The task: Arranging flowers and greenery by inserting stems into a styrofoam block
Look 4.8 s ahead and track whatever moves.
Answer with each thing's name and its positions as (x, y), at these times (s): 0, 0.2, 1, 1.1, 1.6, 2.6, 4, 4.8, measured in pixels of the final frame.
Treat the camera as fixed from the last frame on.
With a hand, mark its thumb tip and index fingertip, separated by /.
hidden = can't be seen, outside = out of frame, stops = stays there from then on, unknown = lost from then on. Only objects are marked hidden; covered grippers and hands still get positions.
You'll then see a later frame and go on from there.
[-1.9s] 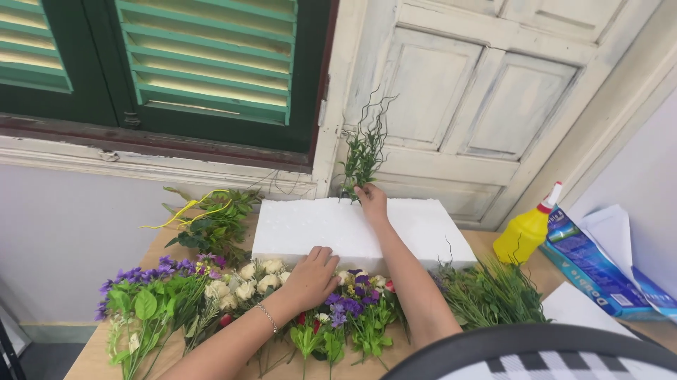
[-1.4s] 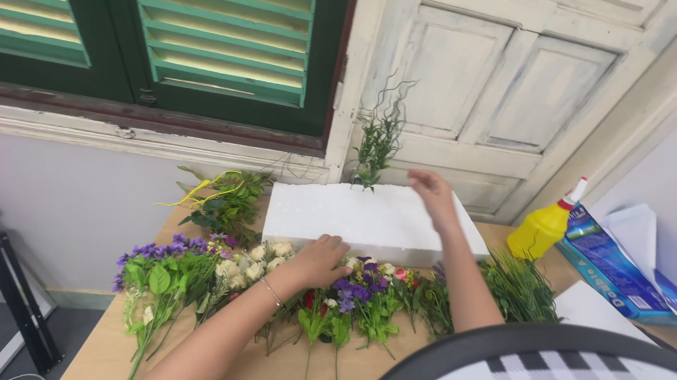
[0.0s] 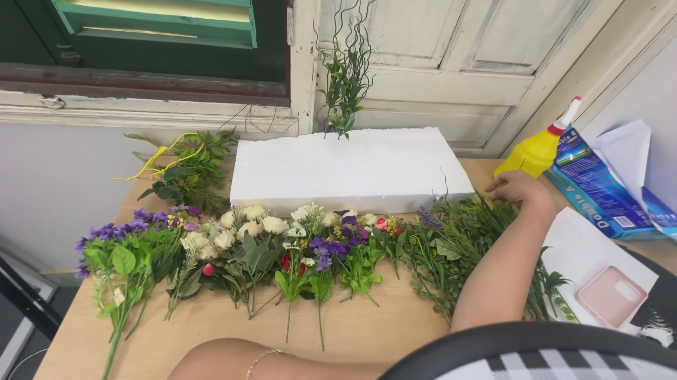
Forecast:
dark green and yellow spiky grass sprig: (481, 216) (491, 206) (540, 143) (547, 141) (406, 164) (377, 106) (369, 138) (359, 128)
right hand: (497, 195)/(488, 192) (504, 183)/(495, 180) (616, 132)/(625, 129) (610, 126)/(623, 124) (458, 120)/(463, 111) (363, 172)/(357, 162) (361, 178)/(362, 180) (363, 153)/(356, 149)

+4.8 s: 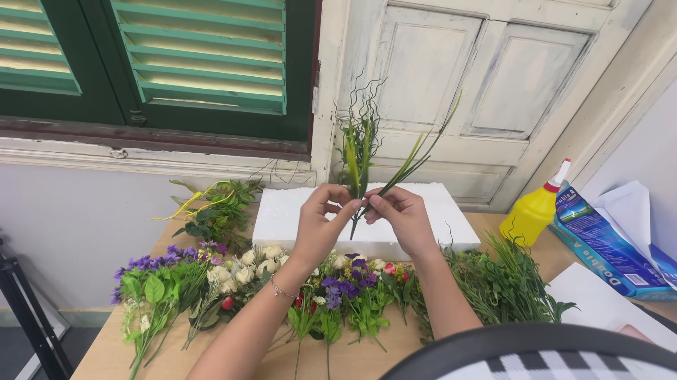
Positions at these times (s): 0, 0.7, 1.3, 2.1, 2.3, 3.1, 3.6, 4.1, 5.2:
dark green and yellow spiky grass sprig: (370, 177) (381, 181) (388, 180) (385, 184) (388, 193) (365, 186) (377, 187) (364, 191) (365, 181)
left hand: (360, 203)/(351, 200) (353, 210)/(351, 206) (352, 206)/(350, 210) (360, 207)/(352, 215) (365, 214)/(365, 218) (360, 215)/(356, 215) (359, 214)/(355, 214) (357, 209)/(353, 208) (357, 213)/(351, 215)
right hand: (373, 198)/(367, 195) (370, 201)/(368, 199) (376, 194)/(372, 194) (377, 196)/(374, 196) (380, 194)/(377, 192) (369, 200)/(371, 200) (371, 202)/(370, 209) (374, 200)/(371, 213) (399, 186)/(394, 197)

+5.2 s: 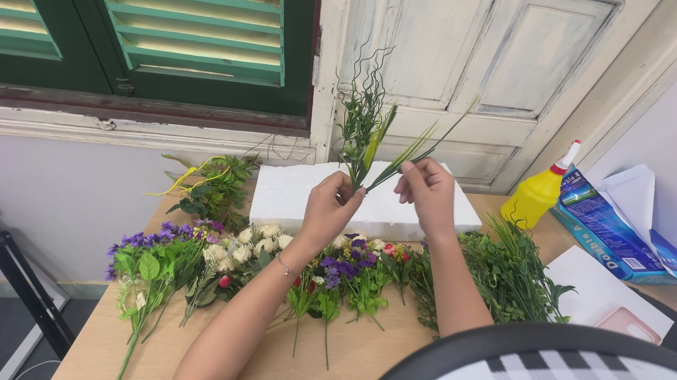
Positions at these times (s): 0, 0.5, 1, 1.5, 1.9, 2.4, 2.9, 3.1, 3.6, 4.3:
dark green and yellow spiky grass sprig: (372, 158) (348, 162) (340, 175) (413, 169) (253, 108) (224, 183) (219, 188) stops
single thin grass blade: hidden (423, 172) (417, 175) (464, 160) hidden hidden hidden hidden hidden hidden
left hand: (361, 192)/(354, 194) (348, 182)/(342, 188) (352, 183)/(349, 191) (385, 219)/(391, 216) (216, 146)/(221, 137) (190, 199)/(197, 191) (356, 256)/(367, 247) (458, 355)/(441, 343) (380, 344)/(369, 352) (373, 333)/(360, 336)
right hand: (406, 165)/(400, 176) (382, 184)/(382, 193) (376, 192)/(376, 194) (451, 160)/(444, 165) (496, 159)/(490, 160) (505, 170)/(498, 171) (486, 228)/(450, 246) (483, 261)/(462, 274) (516, 342)/(502, 334) (547, 314)/(555, 326)

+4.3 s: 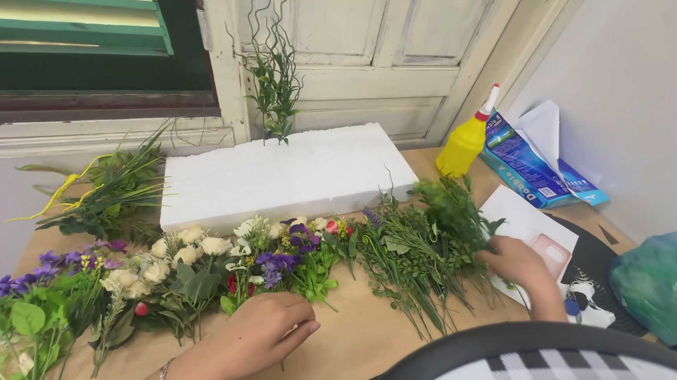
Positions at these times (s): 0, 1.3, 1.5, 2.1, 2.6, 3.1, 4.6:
light green fine grass tuft: (457, 211) (392, 120) (432, 116) (345, 87) (314, 68) (317, 66) (310, 67)
leafy green boxwood bunch: (457, 224) (215, 150) (143, 130) (96, 124) (101, 130) (108, 130) (122, 135)
left hand: (318, 323)/(306, 329) (272, 213)/(277, 206) (228, 190)/(228, 180) (184, 178)/(178, 167) (185, 182)/(181, 172) (191, 184)/(187, 174) (199, 188)/(196, 179)
right hand: (482, 254)/(490, 263) (364, 221)/(363, 224) (345, 171)/(344, 165) (311, 130)/(306, 125) (309, 130)/(304, 127) stops

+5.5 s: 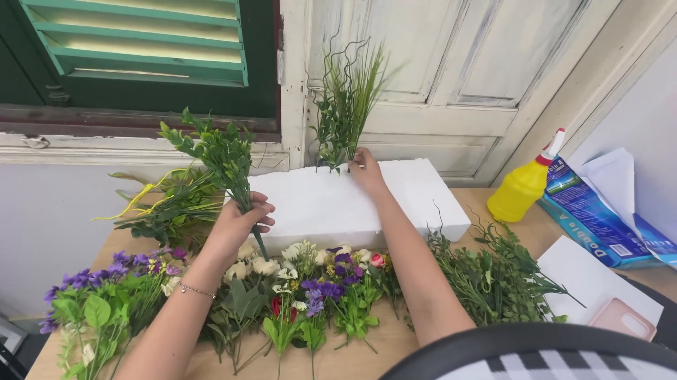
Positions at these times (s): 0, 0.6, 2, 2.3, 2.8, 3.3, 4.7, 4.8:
light green fine grass tuft: (360, 100) (362, 110) (375, 117) (387, 118) (377, 111) (369, 109) stops
leafy green boxwood bunch: (222, 156) (222, 154) (223, 154) (225, 155) (223, 156) (252, 158) (255, 131) (257, 132)
left hand: (268, 208)/(265, 201) (268, 207)/(265, 200) (269, 207)/(266, 200) (270, 208)/(266, 200) (270, 208)/(263, 197) (266, 204)/(268, 194) (284, 196)/(279, 190) (282, 197)/(280, 193)
right hand: (350, 162)/(353, 154) (352, 159)/(352, 160) (358, 158)/(352, 155) (359, 157)/(354, 156) (363, 159)/(361, 154) (364, 164)/(368, 154) (300, 191)/(292, 205) (301, 190)/(291, 201)

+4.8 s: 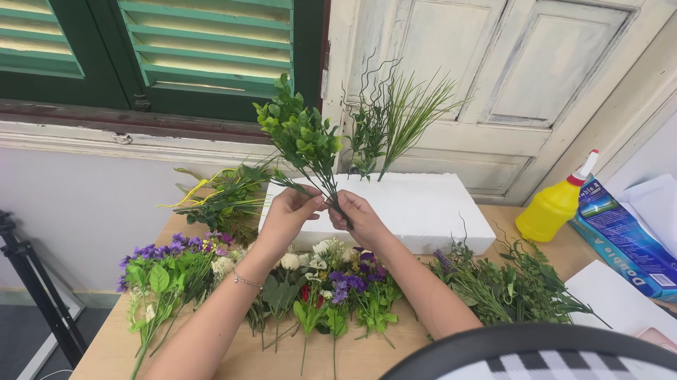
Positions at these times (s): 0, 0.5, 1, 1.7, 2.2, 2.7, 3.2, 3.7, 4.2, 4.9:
leafy green boxwood bunch: (304, 140) (296, 151) (289, 152) (317, 137) (338, 130) (303, 147) (315, 139) (316, 134) (285, 150) (323, 130)
left hand: (322, 200)/(319, 196) (329, 206)/(322, 194) (319, 200)/(310, 201) (312, 198)/(305, 192) (317, 199)/(311, 194) (286, 186)/(295, 180) (325, 225)/(329, 179) (288, 187)/(289, 175) (272, 188)/(268, 179) (287, 184)/(282, 177)
right hand: (338, 196)/(328, 205) (335, 199)/(328, 205) (335, 198)/(329, 204) (351, 194)/(339, 201) (355, 188)/(346, 202) (343, 195)/(336, 211) (348, 190)/(340, 204) (344, 196)/(344, 194) (331, 209)/(334, 206) (349, 194)/(353, 196)

